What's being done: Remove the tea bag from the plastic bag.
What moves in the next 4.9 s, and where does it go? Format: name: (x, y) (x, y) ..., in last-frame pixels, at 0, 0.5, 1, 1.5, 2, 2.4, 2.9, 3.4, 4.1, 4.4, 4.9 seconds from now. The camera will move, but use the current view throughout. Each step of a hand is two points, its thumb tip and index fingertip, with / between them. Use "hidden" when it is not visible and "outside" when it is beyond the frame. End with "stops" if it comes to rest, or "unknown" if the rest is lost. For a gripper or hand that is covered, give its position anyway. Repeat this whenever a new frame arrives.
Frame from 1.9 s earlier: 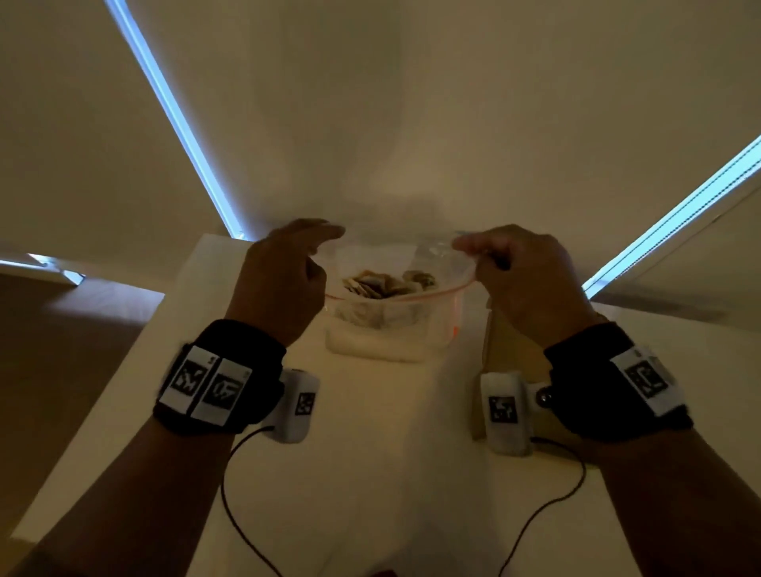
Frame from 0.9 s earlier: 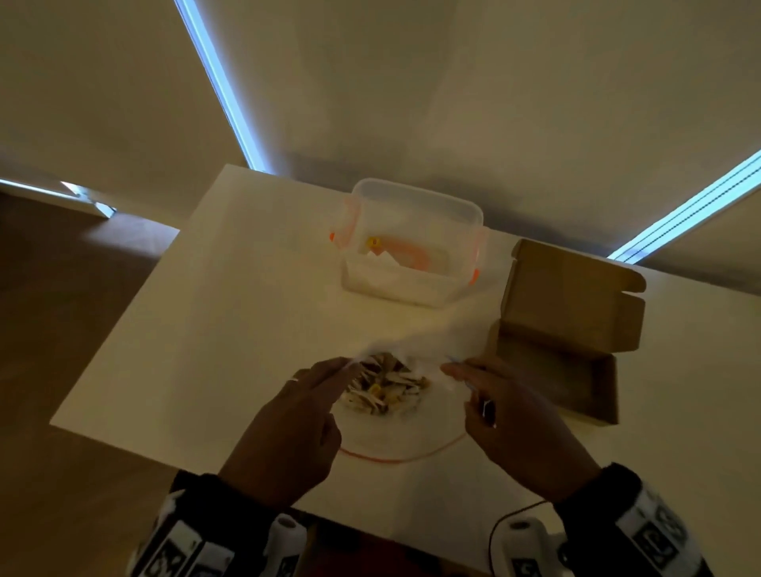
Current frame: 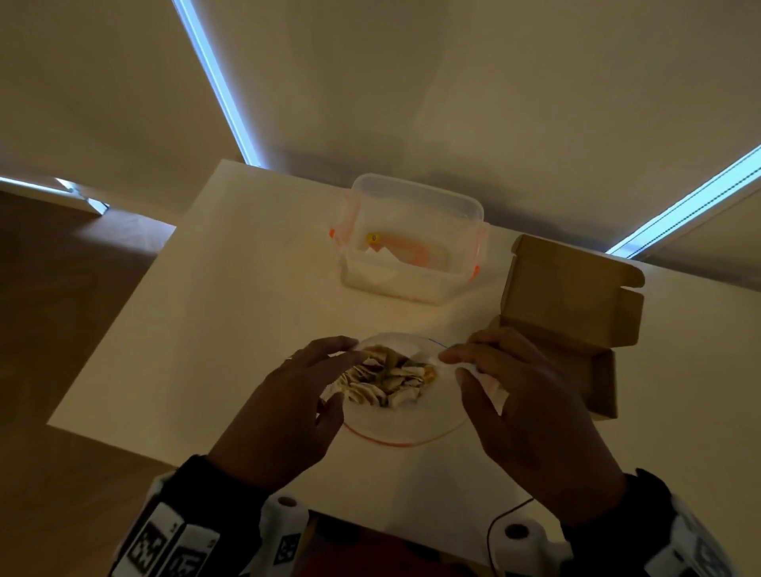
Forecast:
clear zip plastic bag: (395, 390) (400, 404) (411, 417) (389, 403) (392, 402) (377, 369) (391, 380) (383, 376) (368, 359) (371, 359) (380, 376)
left hand: (343, 395)/(370, 360) (362, 332)/(359, 343) (354, 374)/(353, 374) (325, 359)/(323, 358) (339, 342)/(334, 339) (436, 497)/(426, 442) (353, 393)/(382, 409) (365, 385)/(398, 364) (366, 388)/(396, 371) (364, 390)/(394, 370) (369, 382)/(391, 361)
right hand: (462, 369)/(444, 350) (486, 416)/(469, 426) (500, 424)/(489, 414) (478, 420)/(475, 417) (476, 418)/(471, 414) (461, 398)/(461, 394) (451, 396)/(452, 384) (402, 463)/(389, 439) (375, 412)/(369, 401) (377, 411)/(374, 411) (401, 405)/(400, 392)

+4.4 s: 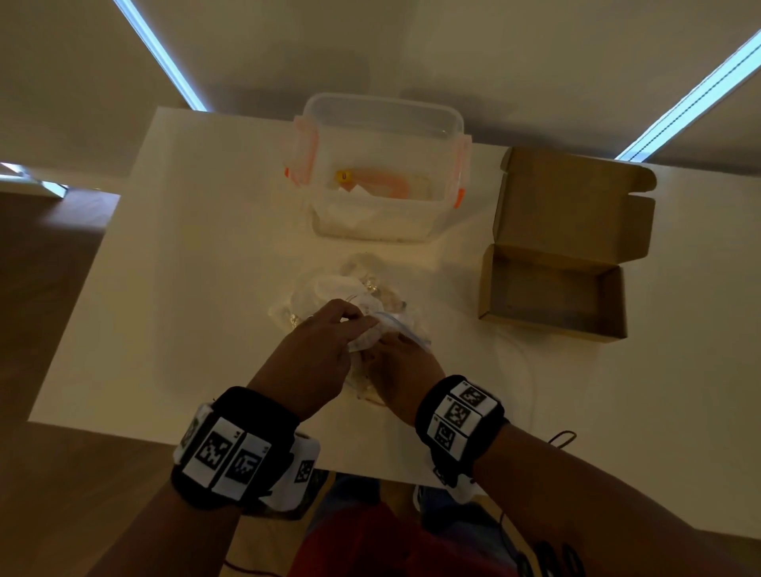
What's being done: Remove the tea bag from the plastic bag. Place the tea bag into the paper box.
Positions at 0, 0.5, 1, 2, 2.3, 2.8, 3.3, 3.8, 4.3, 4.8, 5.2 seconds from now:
clear zip plastic bag: (351, 309) (358, 327) (487, 396) stops
bunch of tea bags: hidden (398, 348) (489, 219) (544, 81) (584, 58) (647, 10) outside outside hidden hidden hidden
left hand: (344, 344)/(376, 318) (350, 335)/(372, 310) (387, 202)/(411, 239) outside outside outside outside outside unknown
right hand: (367, 363)/(366, 363) (386, 355)/(383, 342) (490, 239)/(473, 203) outside outside outside unknown

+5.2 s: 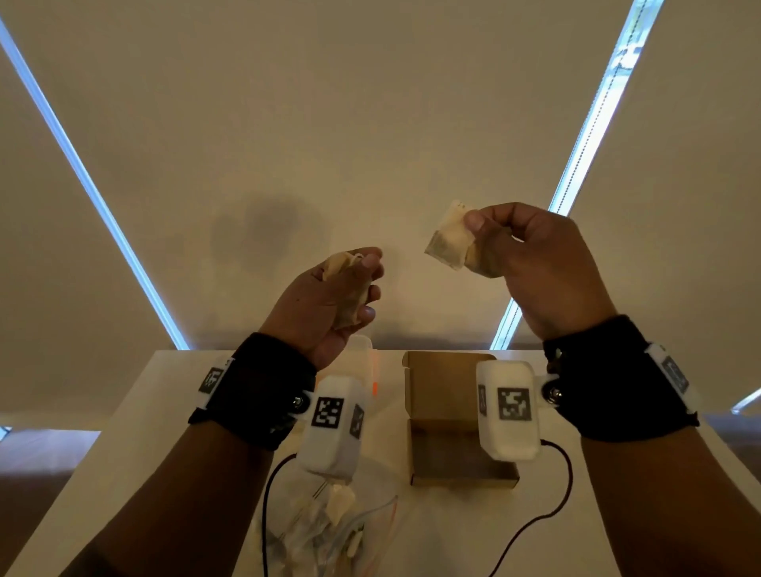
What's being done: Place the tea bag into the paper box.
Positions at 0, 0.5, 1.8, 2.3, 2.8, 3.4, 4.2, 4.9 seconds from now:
bunch of tea bags: (346, 285) (393, 249) (398, 241) (401, 245) (380, 296) (360, 333) (346, 346) (384, 329)
tan tea bag: (482, 258) (469, 263) hidden hidden hidden hidden hidden (428, 421)
white tea bag with yellow tag: (451, 236) (441, 249) (450, 249) (447, 254) (444, 342) (423, 429) (422, 428) (428, 450)
left hand: (370, 261)/(377, 256) (438, 249)/(437, 243) (434, 239)/(441, 238) (438, 244)/(420, 214) (403, 276)/(409, 281) (372, 305)/(382, 310) (359, 317)/(370, 323) (396, 294)/(405, 304)
right hand: (474, 211)/(465, 223) (446, 225)/(448, 240) (464, 232)/(463, 202) (461, 247)/(457, 241) (452, 339)/(450, 335) (436, 422)/(432, 418) (434, 419)/(440, 408) (445, 418)/(445, 429)

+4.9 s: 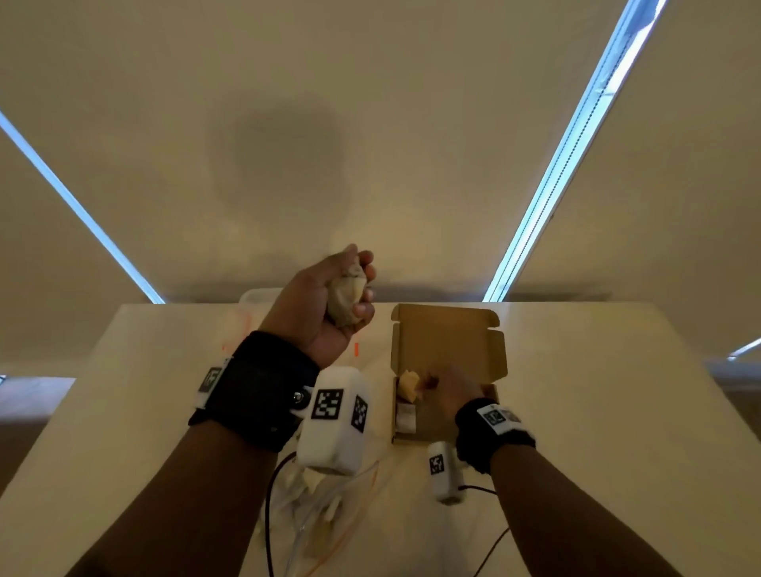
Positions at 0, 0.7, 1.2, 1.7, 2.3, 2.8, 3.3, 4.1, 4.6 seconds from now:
bunch of tea bags: (345, 294) (307, 332) (312, 337) (311, 347) (336, 308) (352, 262) (332, 254) (354, 223) (308, 197)
white tea bag with yellow tag: (407, 416) (406, 411) (407, 392) (410, 389) (403, 389) stops
white tea bag with yellow tag: hidden hidden hidden hidden hidden (374, 280) (397, 234) (409, 212) (373, 192)
left hand: (359, 249)/(373, 261) (324, 295)/(333, 296) (329, 298)/(341, 303) (323, 308)/(337, 317) (349, 278)/(359, 276) (360, 254)/(390, 236) (334, 234)/(355, 221) (406, 238)/(397, 210) (357, 196)/(366, 181)
right hand: (427, 383)/(427, 394) (412, 415)/(415, 427) (405, 398)/(408, 400) (410, 391)/(419, 392) (418, 343)/(414, 352) (371, 282)/(384, 265) (413, 232)/(411, 229) (407, 202)/(405, 212) (427, 184)/(419, 171)

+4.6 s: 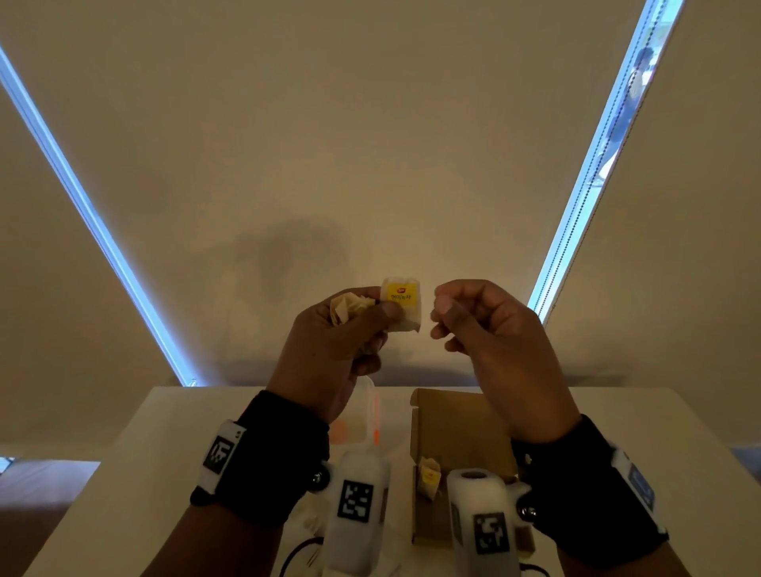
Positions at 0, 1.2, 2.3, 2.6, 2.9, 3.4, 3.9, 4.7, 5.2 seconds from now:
bunch of tea bags: (350, 309) (366, 321) (365, 320) (359, 304) (367, 298) (365, 294) (351, 291) (363, 299) (356, 299)
white tea bag with yellow tag: (401, 305) (460, 319) (478, 313) (474, 303) (475, 292) (478, 286) (459, 309) (428, 308) (432, 310)
grey tea bag: hidden (405, 341) (426, 335) (419, 322) (424, 312) (424, 306) (405, 298) (405, 321) (400, 314)
left hand: (388, 308)/(394, 296) (370, 326)/(399, 309) (414, 320)/(417, 313) (401, 299)/(403, 298) (408, 295)/(410, 295) (405, 294)/(408, 293) (387, 286)/(391, 290) (402, 297)/(406, 296) (393, 293)/(397, 297)
right hand: (444, 302)/(437, 292) (427, 309)/(422, 321) (435, 297)/(422, 315) (430, 287)/(421, 297) (435, 269)/(424, 283) (438, 261)/(430, 276) (456, 288)/(464, 289) (432, 306)/(439, 282) (434, 303)/(433, 275)

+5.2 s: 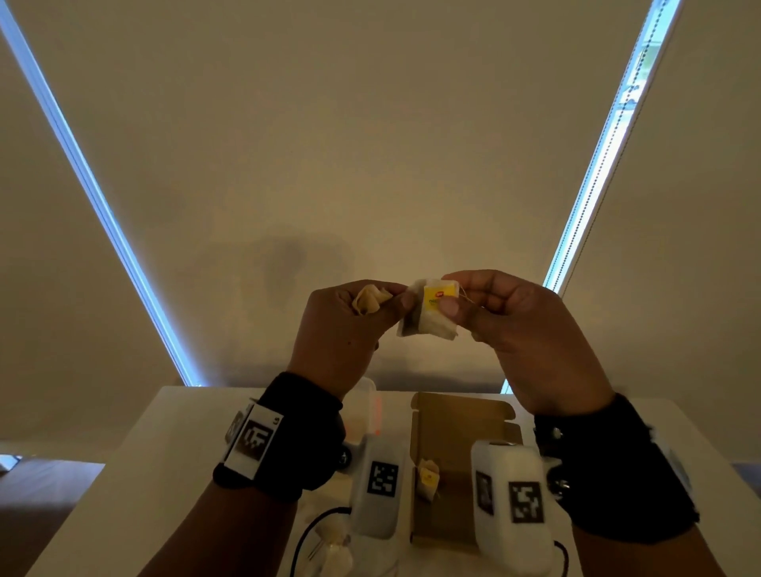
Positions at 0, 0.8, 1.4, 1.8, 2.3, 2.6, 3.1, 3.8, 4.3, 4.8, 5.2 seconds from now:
bunch of tea bags: (371, 299) (376, 297) (399, 286) (408, 304) (402, 310) (392, 318) (387, 298) (393, 289) (425, 309) (424, 312) (412, 297)
white tea bag with yellow tag: (440, 308) (446, 293) (432, 334) (454, 308) (445, 318) (474, 295) (486, 321) (479, 325) (474, 342) (473, 339) (453, 342)
grey tea bag: (411, 312) (423, 300) (417, 351) (437, 324) (429, 334) (456, 310) (471, 336) (463, 339) (462, 359) (458, 357) (436, 353)
tan tea bag: hidden hidden (400, 264) (415, 262) (416, 256) (446, 231) (447, 270) (442, 278) (435, 280) (436, 289) (415, 287)
left hand: (405, 294)/(409, 297) (360, 260)/(415, 279) (396, 278)/(405, 253) (409, 283)/(415, 255) (405, 290)/(409, 261) (396, 309)/(390, 277) (371, 288)/(373, 272) (385, 288)/(384, 266) (414, 306)/(417, 292) (414, 306)/(420, 282) (407, 297)/(405, 268)
right hand: (443, 302)/(442, 277) (448, 283)/(449, 277) (433, 328)/(424, 269) (460, 301)/(443, 255) (449, 312)/(431, 263) (480, 293)/(464, 239) (494, 318)/(468, 275) (480, 317)/(457, 280) (477, 333)/(445, 289) (474, 331)/(447, 301) (454, 333)/(441, 298)

